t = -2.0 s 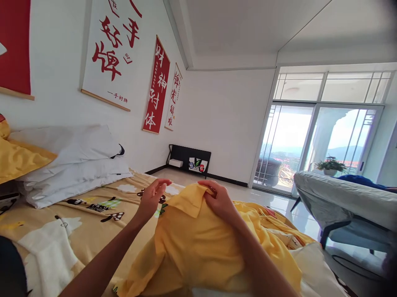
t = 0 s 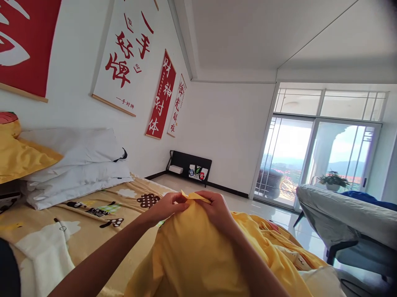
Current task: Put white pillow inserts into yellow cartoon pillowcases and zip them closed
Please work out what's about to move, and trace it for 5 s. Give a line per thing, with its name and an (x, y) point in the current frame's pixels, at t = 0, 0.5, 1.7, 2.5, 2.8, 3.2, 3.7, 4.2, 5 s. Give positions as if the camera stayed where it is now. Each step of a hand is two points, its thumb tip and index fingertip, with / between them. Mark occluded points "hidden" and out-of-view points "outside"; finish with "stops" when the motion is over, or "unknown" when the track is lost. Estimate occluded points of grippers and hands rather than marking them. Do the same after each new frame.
yellow cartoon pillowcase: (195, 252) (203, 249) (221, 249) (233, 257) (245, 269) (234, 275) (237, 277) (224, 252) (191, 204)
white pillow insert: (323, 284) (317, 284) outside outside outside outside outside outside (239, 282)
left hand: (192, 208)/(193, 207) (184, 193)/(177, 194) (188, 186)/(183, 189) (192, 193)/(185, 195) (194, 192)/(184, 197) (207, 204)/(197, 209) (223, 211)/(217, 208) (195, 191)/(189, 196) (172, 167)/(167, 167)
right hand: (195, 199)/(188, 198) (210, 199)/(209, 206) (249, 205)/(251, 214) (269, 215)/(270, 226) (288, 208)/(290, 221) (284, 231)/(281, 235) (299, 240)/(296, 245) unknown

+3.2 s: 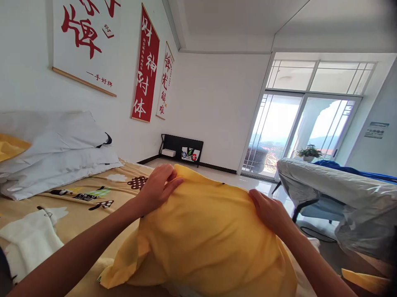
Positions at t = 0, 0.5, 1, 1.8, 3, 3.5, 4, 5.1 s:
yellow cartoon pillowcase: (205, 235) (209, 236) (199, 218) (172, 181) (136, 237) (136, 229) (133, 238) (136, 247)
white pillow insert: (192, 291) (312, 274) (239, 280) (211, 240) (220, 241) (219, 243) (218, 245) (216, 252)
left hand: (179, 178)/(169, 184) (198, 184)/(194, 183) (173, 169)/(168, 174) (152, 147)/(148, 148) (189, 288)/(194, 285) (196, 247)/(196, 247) (176, 276)/(181, 266) (165, 292)/outside
right hand: (254, 196)/(251, 200) (265, 202)/(263, 206) unknown

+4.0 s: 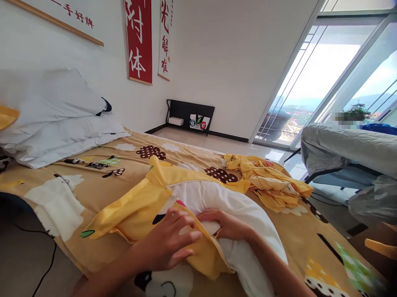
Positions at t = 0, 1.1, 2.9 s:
yellow cartoon pillowcase: (143, 210) (148, 214) (221, 179)
white pillow insert: (236, 219) (230, 222) (317, 240)
left hand: (190, 246)/(195, 237) (179, 251)/(179, 260) (170, 103)/(161, 103)
right hand: (211, 239)/(200, 224) (180, 201)/(179, 203) (289, 191)/(302, 199)

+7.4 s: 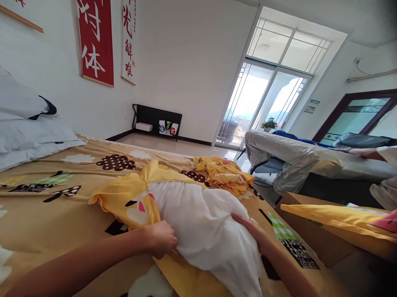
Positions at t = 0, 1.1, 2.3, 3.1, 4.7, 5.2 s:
yellow cartoon pillowcase: (136, 205) (162, 223) (139, 202) (149, 195) (182, 178) (186, 194)
white pillow insert: (208, 231) (216, 226) (206, 183) (188, 224) hidden (183, 232)
left hand: (160, 250)/(163, 251) (191, 215)/(187, 206) (189, 217)/(191, 193) (149, 287)/(162, 267) unknown
right hand: (231, 214)/(230, 217) (208, 236)/(195, 219) (221, 160)/(219, 158) (157, 242)/(153, 239) (206, 181)/(198, 173) (221, 227)/(208, 215)

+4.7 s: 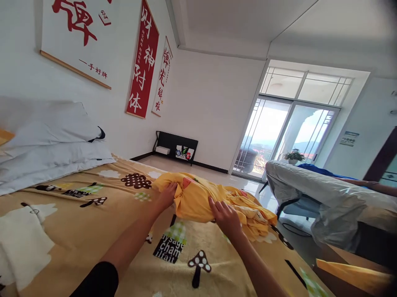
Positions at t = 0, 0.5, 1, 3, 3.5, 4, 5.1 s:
yellow cartoon pillowcase: (192, 200) (195, 215) (194, 216) (195, 195) (195, 195) (195, 195) (192, 198)
white pillow insert: hidden (189, 261) hidden (195, 243) (187, 245) (189, 222) (194, 236)
right hand: (216, 208)/(208, 199) (231, 265)/(217, 248) (247, 257)/(241, 258) (200, 221)/(199, 227) unknown

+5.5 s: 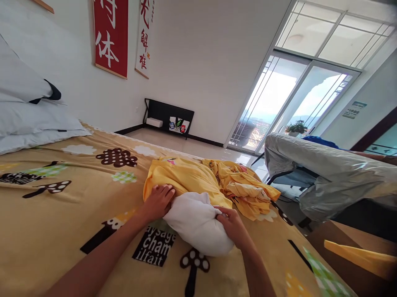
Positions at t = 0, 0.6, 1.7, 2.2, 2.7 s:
yellow cartoon pillowcase: (183, 180) (173, 182) (192, 190) (207, 187) hidden
white pillow insert: (197, 223) (235, 237) (181, 239) (194, 235) (192, 232)
left hand: (169, 199)/(174, 192) (178, 197)/(181, 201) (176, 198)/(181, 193) (176, 200)/(181, 202) unknown
right hand: (217, 215)/(208, 210) (263, 224)/(258, 218) (189, 231)/(178, 222) (203, 220)/(197, 226) (201, 224)/(191, 202)

